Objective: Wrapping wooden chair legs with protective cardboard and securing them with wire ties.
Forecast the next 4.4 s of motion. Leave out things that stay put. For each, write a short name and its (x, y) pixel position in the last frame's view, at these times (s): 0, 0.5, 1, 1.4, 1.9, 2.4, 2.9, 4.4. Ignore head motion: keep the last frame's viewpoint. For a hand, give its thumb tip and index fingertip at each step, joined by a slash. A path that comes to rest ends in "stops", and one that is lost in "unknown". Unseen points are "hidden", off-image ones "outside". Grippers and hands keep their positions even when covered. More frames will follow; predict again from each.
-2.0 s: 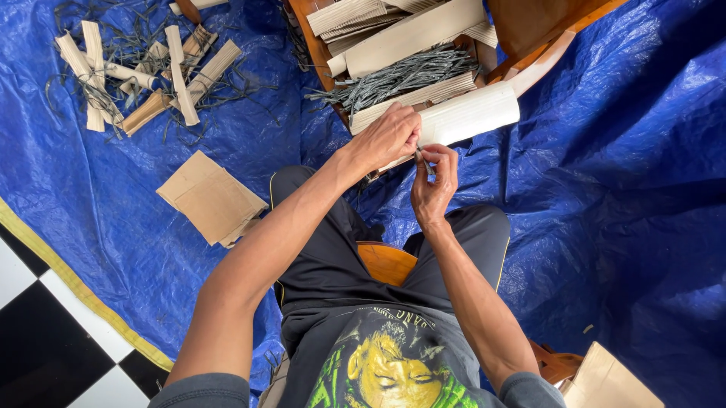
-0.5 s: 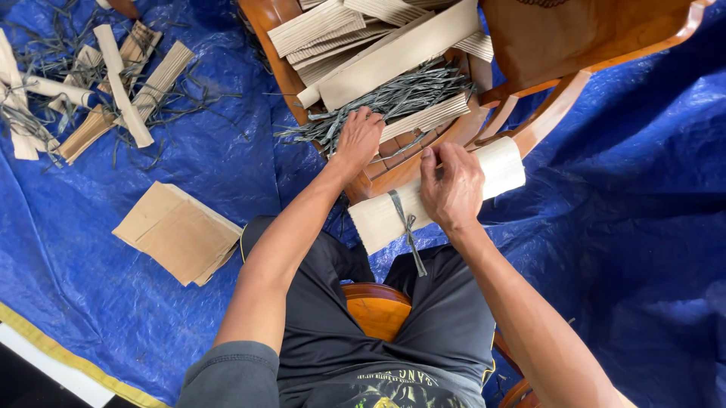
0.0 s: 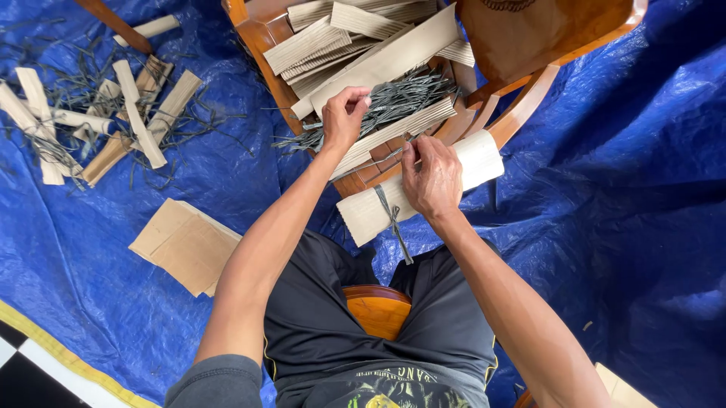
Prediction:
dark gray tie strip: (365, 104) (414, 156) (508, 218) (417, 225) (387, 234) (405, 217) (426, 202) (407, 207)
left hand: (369, 100)/(368, 91) (406, 158)/(412, 148) (360, 207)/(355, 192) (368, 216)/(360, 198) (353, 201)/(354, 188) (371, 185)/(371, 180) (413, 164)/(394, 169) (417, 183)/(417, 178)
right hand: (407, 144)/(413, 153) (429, 152)/(414, 145) (495, 226)/(484, 218) (422, 233)/(417, 231) (386, 225)/(377, 225) (414, 222)/(406, 217) (428, 208)/(422, 208) (436, 220)/(431, 212)

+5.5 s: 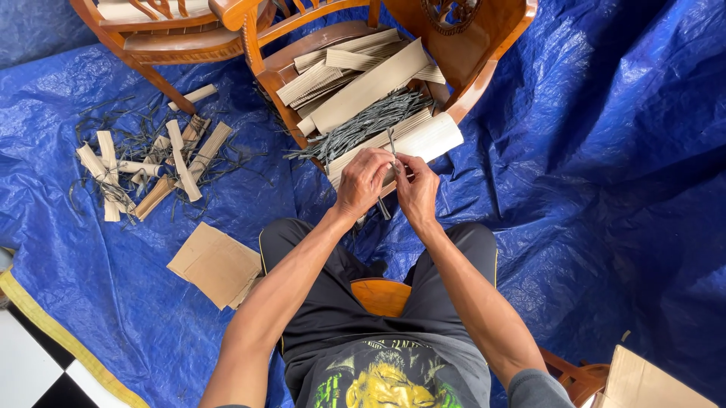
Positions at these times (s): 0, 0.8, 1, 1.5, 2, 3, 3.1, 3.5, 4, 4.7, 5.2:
dark gray tie strip: (392, 150) (386, 158) (388, 160) (413, 167) (407, 163) (404, 180) (404, 181) (399, 169) (393, 166) (402, 175) (400, 162)
left hand: (388, 163)/(389, 158) (399, 179)/(401, 173) (399, 179)/(402, 172) (389, 166)/(391, 163) (378, 163)/(390, 159) (401, 161)/(390, 164) (400, 162)/(393, 163) (392, 155)/(388, 151) (384, 149)/(381, 145) (399, 174)/(404, 167) (398, 166)/(402, 159)
right hand: (396, 161)/(397, 155) (393, 177)/(391, 160) (393, 175)/(393, 164) (399, 166)/(396, 171) (402, 165)/(395, 170) (394, 172)/(402, 171) (394, 172)/(402, 171) (396, 172)/(404, 175) (398, 182)/(399, 192) (412, 188)/(402, 200) (405, 168)/(405, 164)

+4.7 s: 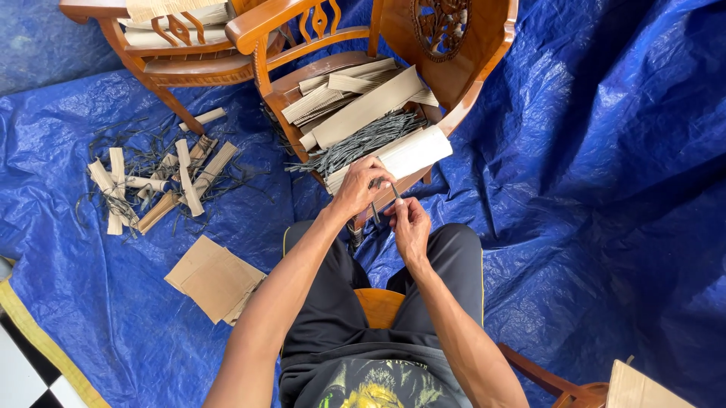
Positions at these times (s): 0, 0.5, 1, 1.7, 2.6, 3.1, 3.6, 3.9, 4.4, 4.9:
dark gray tie strip: (391, 187) (389, 175) (381, 177) (378, 175) (384, 172) (378, 168) (383, 176) (383, 175) (385, 174) (389, 173)
left hand: (388, 186)/(393, 179) (388, 179)/(391, 172) (379, 175)/(380, 165) (371, 158)/(361, 151) (380, 175)/(376, 167) (377, 156)/(383, 151) (379, 174)/(386, 165) (381, 176)/(387, 167) (382, 172)/(384, 160) (385, 174)/(380, 158)
right hand: (400, 200)/(392, 211) (394, 181)/(394, 177) (381, 178)/(386, 177) (382, 182)/(381, 174) (383, 172)/(382, 168) (382, 172)/(381, 177) (385, 175)/(386, 181) (385, 177)/(386, 179) (388, 170)/(391, 175) (384, 172)/(391, 168)

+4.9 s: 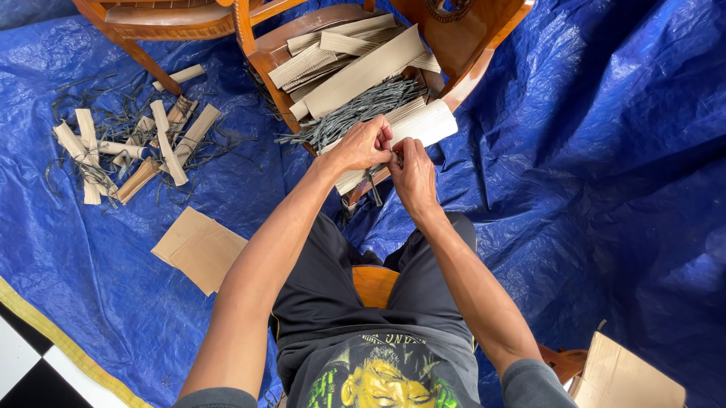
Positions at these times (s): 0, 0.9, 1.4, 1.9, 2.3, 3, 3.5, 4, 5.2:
dark gray tie strip: (396, 155) (391, 156) (390, 156) (390, 157) (390, 156) (380, 150) stops
dark gray tie strip: hidden hidden hidden hidden hidden hidden hidden (350, 117) (419, 87)
left hand: (390, 155)/(385, 137) (388, 152)/(389, 147) (386, 146)/(382, 141) (385, 148)/(386, 142) (382, 143)/(383, 138) (371, 129)/(375, 125) (342, 116)/(343, 112) (351, 117)/(349, 116) (404, 112)/(406, 118)
right hand: (390, 155)/(398, 150) (395, 154)/(405, 159) (392, 163)/(399, 170) (390, 165)/(397, 171) (390, 167)/(394, 172) (397, 91)/(404, 96) (390, 85)/(397, 95) (385, 93)/(392, 100) (412, 114)/(400, 116)

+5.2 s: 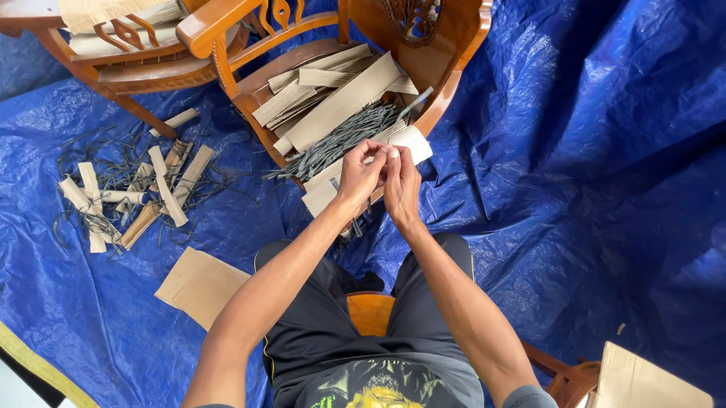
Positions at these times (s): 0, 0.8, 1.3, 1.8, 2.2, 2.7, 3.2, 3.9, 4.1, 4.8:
dark gray tie strip: (399, 122) (395, 209) (387, 188) (385, 191) (384, 191) (382, 192) (383, 192) (384, 192) (386, 184) (387, 175)
left hand: (388, 146)/(391, 151) (392, 173)/(375, 140) (389, 173)/(372, 141) (375, 145)/(367, 152) (372, 149)/(373, 149) (371, 152)/(376, 152) (375, 149)/(375, 152) (373, 140)/(356, 118) (372, 137)/(354, 116) (376, 146)/(376, 143)
right hand: (395, 149)/(384, 151) (399, 203)/(394, 206) (385, 171)/(380, 173) (384, 174)/(387, 175) (383, 173)/(389, 177) (380, 171)/(383, 172) (381, 172)/(383, 172) (387, 176)/(387, 180) (389, 179)/(385, 183) (394, 178)/(390, 184)

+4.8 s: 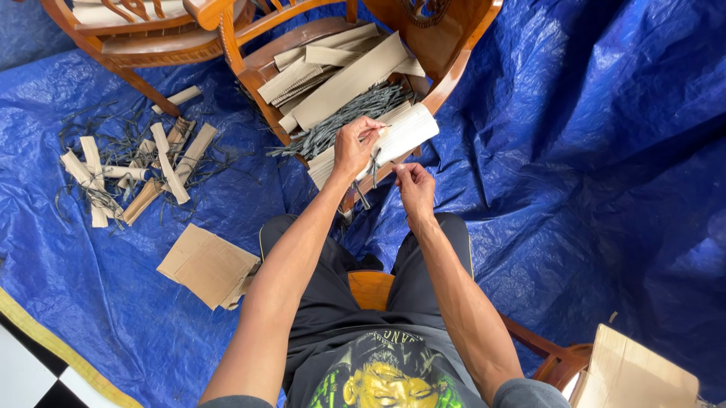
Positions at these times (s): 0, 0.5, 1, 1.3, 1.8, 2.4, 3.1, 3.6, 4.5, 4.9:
dark gray tie strip: (391, 162) (396, 155) (395, 147) (391, 142) (392, 143) (399, 146) (407, 162) (403, 158) (399, 149) (389, 153)
left hand: (382, 132)/(382, 129) (386, 136)/(386, 132) (390, 145)/(391, 142) (390, 147)/(388, 143) (390, 147)/(386, 144) (393, 159)/(391, 156) (405, 160)/(401, 158) (398, 156)/(390, 153) (397, 152)/(393, 150) (386, 138)/(381, 137)
right hand: (399, 165)/(395, 171) (405, 154)/(400, 160) (401, 137)/(400, 146) (395, 137)/(397, 144) (394, 155)/(398, 154) (401, 156)/(403, 155) (399, 161)/(394, 159) (402, 158)/(402, 168) (398, 159)/(404, 161) (396, 171)/(397, 176)

